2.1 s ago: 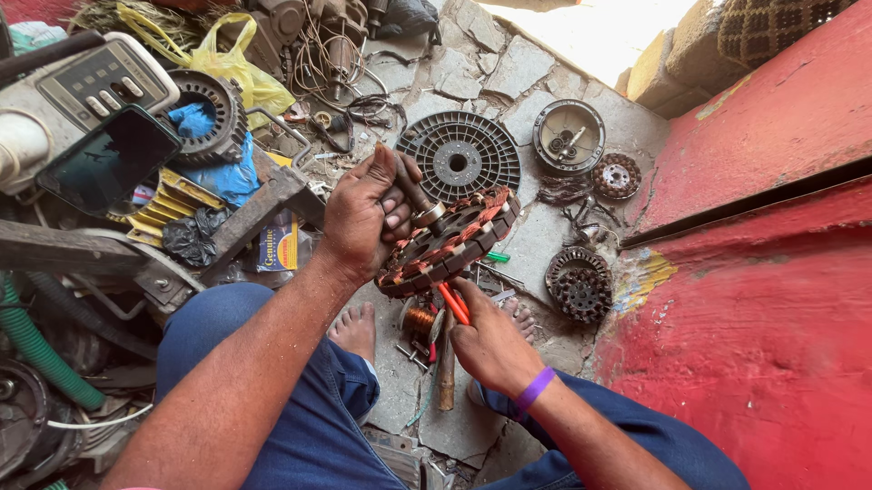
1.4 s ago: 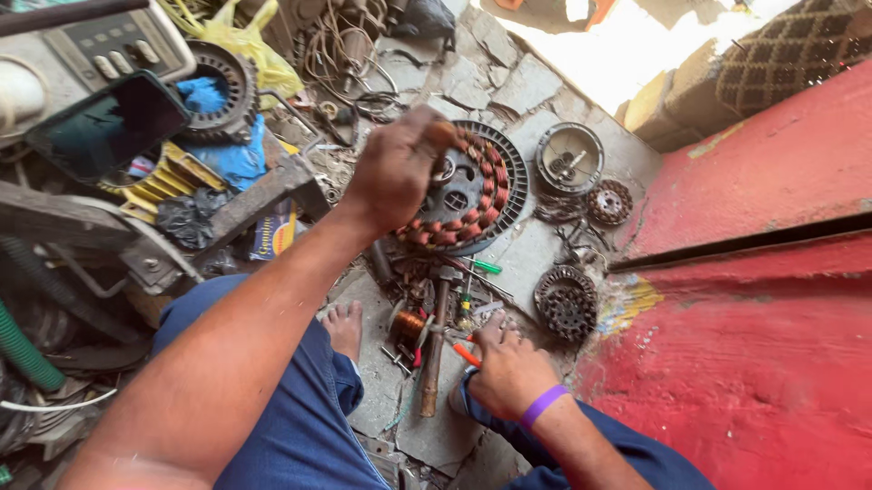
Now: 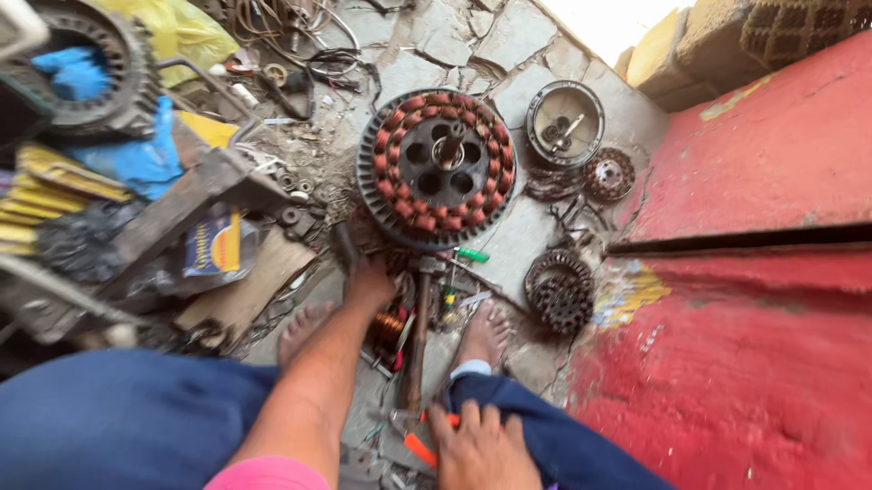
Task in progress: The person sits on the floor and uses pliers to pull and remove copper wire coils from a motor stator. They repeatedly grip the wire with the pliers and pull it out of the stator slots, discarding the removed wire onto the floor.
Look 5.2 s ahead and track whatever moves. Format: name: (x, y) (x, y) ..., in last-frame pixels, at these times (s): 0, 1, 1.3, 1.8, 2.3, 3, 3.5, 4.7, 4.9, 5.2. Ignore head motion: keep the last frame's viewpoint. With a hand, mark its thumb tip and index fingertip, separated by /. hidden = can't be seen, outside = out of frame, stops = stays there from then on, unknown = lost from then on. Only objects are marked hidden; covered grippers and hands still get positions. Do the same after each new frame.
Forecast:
copper-wound motor stator with shaft: (443, 161) (443, 161) (443, 161) (443, 161) (443, 161) (459, 165) (461, 165) (475, 159) (471, 163) (466, 163)
orange-handled pliers: (420, 444) hidden hidden (467, 369) (517, 321) (487, 289) (541, 253) (534, 258) (541, 261) (565, 253)
left hand: (386, 279)/(379, 266) (358, 197)/(360, 191) (291, 81)/(279, 85) (348, 31)/(292, 37) (427, 44)/(417, 29) (418, 122)/(413, 108) (500, 180)/(465, 140) (484, 156)/(500, 118) (438, 168)/(425, 154) (424, 219)/(426, 182)
right hand: (447, 447)/(435, 405) (461, 393)/(456, 361) (471, 392)/(467, 356) (494, 379)/(491, 333) (517, 356)/(529, 302) (498, 347)/(483, 298) (534, 319)/(526, 263) (528, 321)/(526, 259) (539, 323)/(528, 264) (539, 313)/(539, 257)

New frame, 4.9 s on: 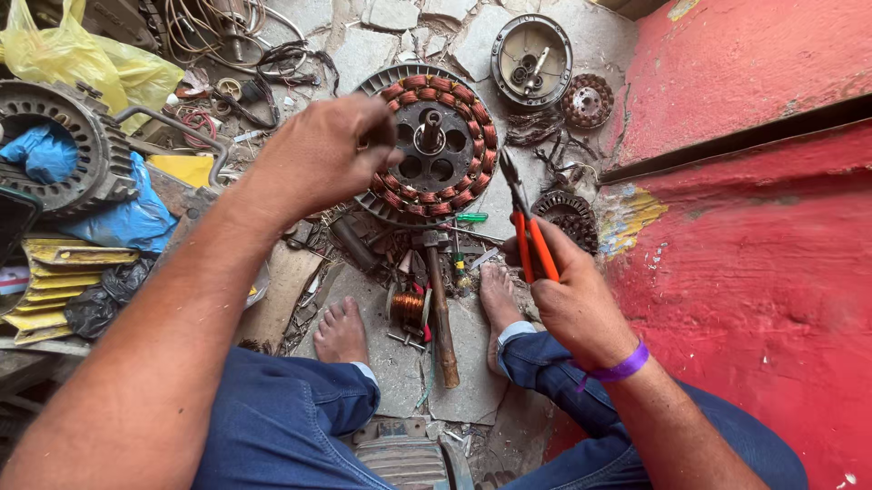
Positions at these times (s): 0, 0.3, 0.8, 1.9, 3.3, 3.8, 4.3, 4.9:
copper-wound motor stator with shaft: (429, 146) (424, 147) (426, 146) (429, 150) (433, 153) (440, 150) stops
orange-handled pliers: (525, 222) (546, 207) (543, 210) (453, 268) (486, 257) (490, 257) (488, 258) (499, 263)
left hand: (397, 161)/(381, 150) (399, 216)/(391, 177) (411, 216)/(406, 193) (388, 116)/(367, 105) (403, 153)/(360, 104) (410, 152)/(370, 104) (410, 151)/(369, 105) (415, 162)/(381, 88)
right hand: (539, 282)/(513, 228) (537, 271)/(522, 217) (533, 262)/(520, 222) (483, 302)/(443, 271) (503, 271)/(476, 284) (497, 270)/(477, 287) (488, 279)/(472, 292) (509, 287)/(497, 292)

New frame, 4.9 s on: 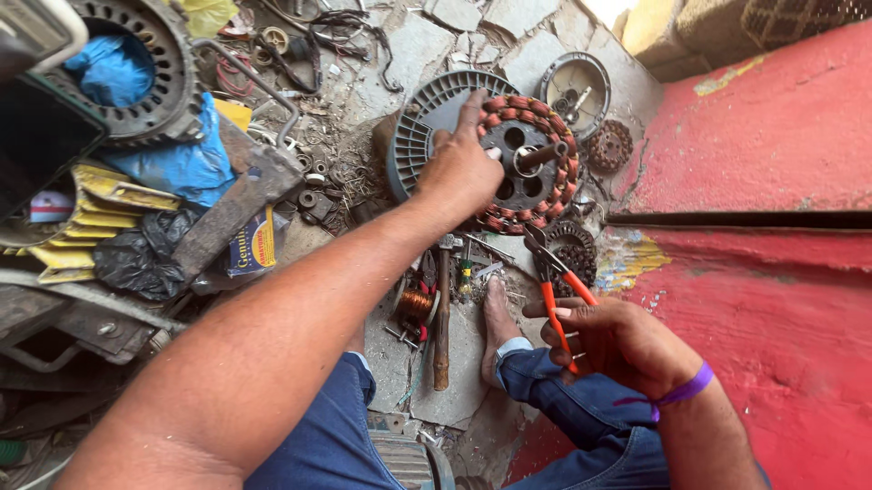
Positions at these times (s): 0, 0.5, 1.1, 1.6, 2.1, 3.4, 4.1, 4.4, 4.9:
copper-wound motor stator with shaft: (518, 163) (518, 151) (520, 161) (506, 166) (504, 168) (504, 182) (501, 179) (506, 190) (503, 188)
orange-handled pliers: (555, 283) (569, 258) (562, 259) (544, 279) (541, 276) (536, 289) (528, 282) (547, 281) (520, 293)
left hand: (488, 168)/(473, 89) (504, 153)/(474, 81) (504, 166)/(477, 87) (498, 111)/(473, 109) (512, 107)/(477, 118) (520, 128)/(487, 134) (516, 123)/(485, 126) (528, 138)/(497, 137) (531, 137)/(496, 132)
right hand: (563, 308)/(544, 310) (588, 278)/(559, 284) (586, 328)/(561, 269) (558, 306)/(532, 287) (570, 270)/(528, 291) (532, 286)/(525, 314) (512, 300)/(509, 323) (543, 281)/(534, 317) (508, 304)/(515, 318)

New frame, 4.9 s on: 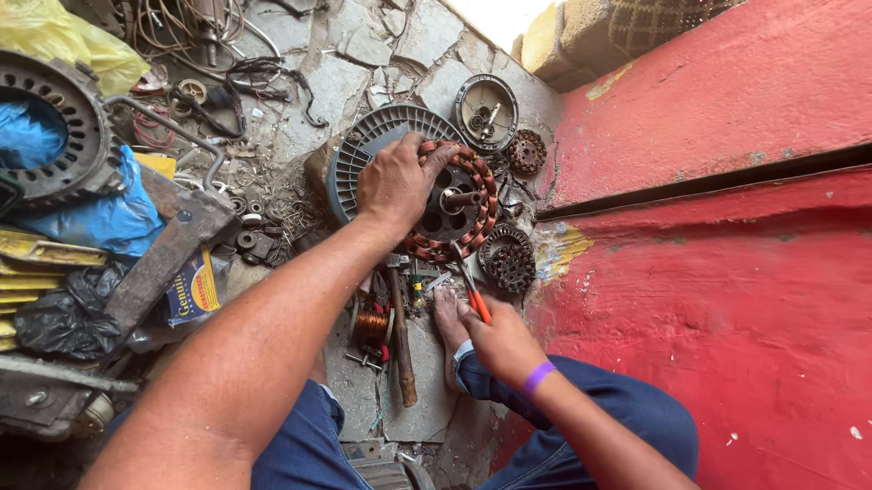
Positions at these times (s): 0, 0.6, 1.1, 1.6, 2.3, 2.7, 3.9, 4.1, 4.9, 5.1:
copper-wound motor stator with shaft: (441, 201) (445, 218) (448, 225) (449, 215) (448, 224) (445, 219) (447, 226) stops
orange-handled pliers: (474, 294) (494, 306) (495, 314) (487, 305) (488, 311) (497, 298) (504, 312) (508, 308) (507, 302) (518, 297)
left hand: (457, 153)/(426, 152) (473, 173)/(439, 170) (480, 181)/(444, 175) (477, 173)/(442, 166) (482, 178)/(446, 171) (476, 175)/(440, 170) (481, 187)/(445, 174) (483, 186)/(449, 174) (482, 184)/(447, 171) (486, 189)/(452, 176)
right hand: (465, 306)/(474, 318) (491, 322)/(479, 342) (492, 317)/(487, 345) (473, 317)/(481, 343) (472, 319)/(483, 340) (490, 313)/(487, 338) (495, 327)/(498, 346) (498, 321)/(508, 345) (496, 318)/(514, 340) (504, 308)/(518, 336)

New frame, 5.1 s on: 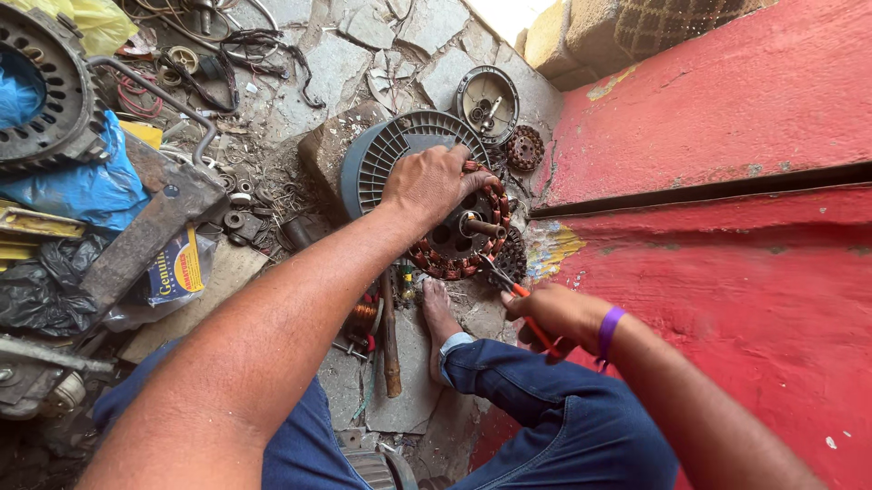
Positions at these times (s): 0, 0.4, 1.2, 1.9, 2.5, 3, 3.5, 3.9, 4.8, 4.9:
copper-wound motor stator with shaft: (454, 219) (453, 220) (449, 213) (451, 216) (454, 217) (452, 216) (458, 222) (466, 233) stops
orange-handled pliers: (516, 291) (502, 304) (490, 298) (521, 287) (526, 281) (519, 286) (540, 270) (540, 274) (529, 294) (524, 295)
left hand: (494, 182)/(459, 166) (495, 179)/(460, 167) (491, 178)/(456, 159) (494, 180)/(460, 156) (495, 176)/(464, 153) (497, 179)/(462, 161) (500, 187)/(463, 160) (513, 200)/(485, 176) (509, 205)/(486, 176) (509, 208)/(488, 177)
right hand: (503, 301)/(515, 329) (490, 312)/(500, 324) (477, 312)/(488, 329) (514, 302)/(524, 323) (517, 292)/(532, 315) (511, 292)/(529, 306) (532, 285)/(557, 305) (525, 286)/(560, 307) (522, 308)/(548, 335) (518, 310)/(542, 339)

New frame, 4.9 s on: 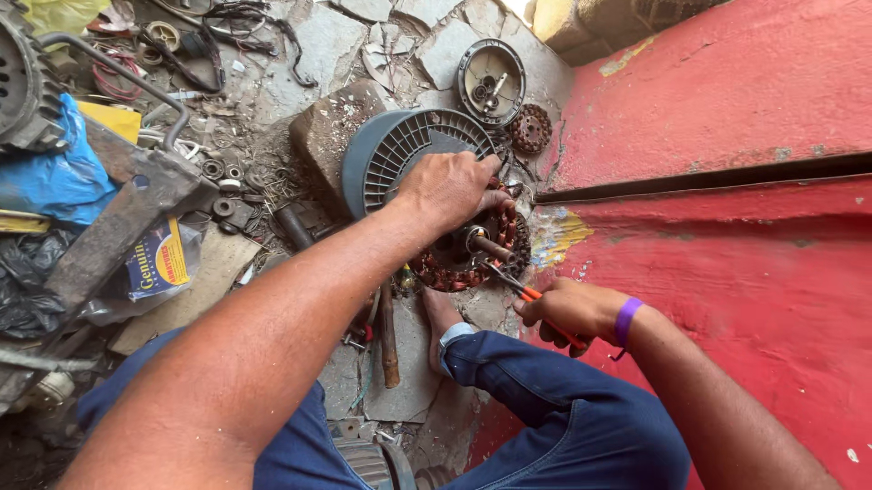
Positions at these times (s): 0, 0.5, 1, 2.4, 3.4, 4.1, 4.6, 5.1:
copper-wound motor stator with shaft: (463, 233) (460, 229) (460, 179) (426, 169) (421, 164) (424, 163) stops
orange-handled pliers: (525, 291) (489, 313) (480, 281) (420, 246) (462, 273) (441, 275) (446, 275) (451, 273)
left hand: (510, 201)/(489, 167) (511, 197)/(473, 140) (477, 147)/(435, 137) (441, 134)/(397, 125) (431, 127)/(392, 101) (441, 129)/(402, 85) (432, 123)/(389, 87) (437, 138)/(403, 89)
right hand: (518, 306)/(543, 336) (471, 324)/(480, 346) (479, 332)/(471, 320) (395, 253)/(406, 232) (462, 298)/(452, 307) (445, 297)/(436, 309) (444, 295)/(438, 307) (450, 291)/(440, 309)

